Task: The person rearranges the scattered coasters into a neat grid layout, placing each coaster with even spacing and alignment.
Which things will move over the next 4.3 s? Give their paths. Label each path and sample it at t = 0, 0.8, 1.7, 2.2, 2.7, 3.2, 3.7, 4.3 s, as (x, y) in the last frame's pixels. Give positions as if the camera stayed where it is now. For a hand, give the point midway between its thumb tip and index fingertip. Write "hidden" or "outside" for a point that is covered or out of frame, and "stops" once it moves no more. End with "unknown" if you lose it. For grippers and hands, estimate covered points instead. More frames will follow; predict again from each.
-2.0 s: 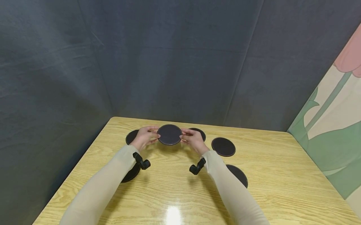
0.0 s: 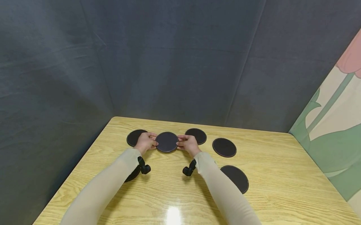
left hand: (162, 140) (163, 140) (163, 141) (163, 142) (163, 142) (163, 141) (164, 138) (175, 135)
right hand: (180, 140) (181, 140) (181, 142) (181, 142) (181, 142) (182, 141) (182, 141) (188, 138)

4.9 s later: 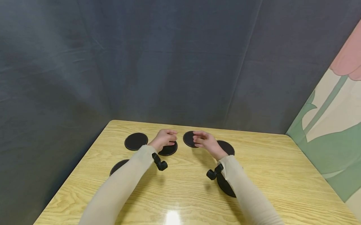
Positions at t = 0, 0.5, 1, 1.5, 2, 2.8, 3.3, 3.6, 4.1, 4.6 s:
left hand: (181, 135) (185, 134) (187, 134) (191, 136) (191, 136) (191, 137) (189, 134) stops
right hand: (198, 135) (209, 133) (211, 133) (209, 134) (208, 135) (207, 135) (207, 133) stops

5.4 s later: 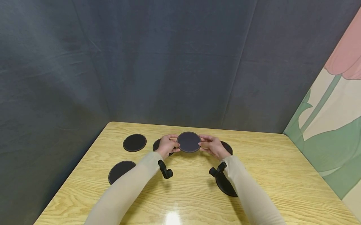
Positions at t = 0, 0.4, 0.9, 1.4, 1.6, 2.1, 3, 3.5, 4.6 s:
round black coaster: (189, 142) (189, 145) (188, 146) (188, 148) stops
left hand: (183, 140) (183, 143) (183, 145) (183, 146) (183, 146) (183, 147) (183, 148) (183, 148) (187, 140)
right hand: (203, 140) (203, 143) (202, 145) (201, 146) (201, 147) (201, 147) (201, 148) (200, 148) (205, 141)

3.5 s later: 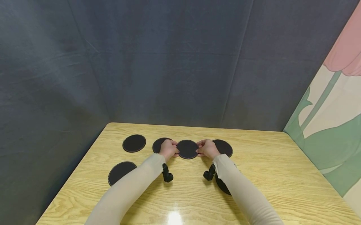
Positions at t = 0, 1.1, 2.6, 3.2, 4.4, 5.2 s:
left hand: (183, 147) (186, 140) (213, 146) (214, 147) (216, 148) (211, 144)
right hand: (200, 148) (205, 141) (238, 140) (238, 144) (233, 144) (229, 145)

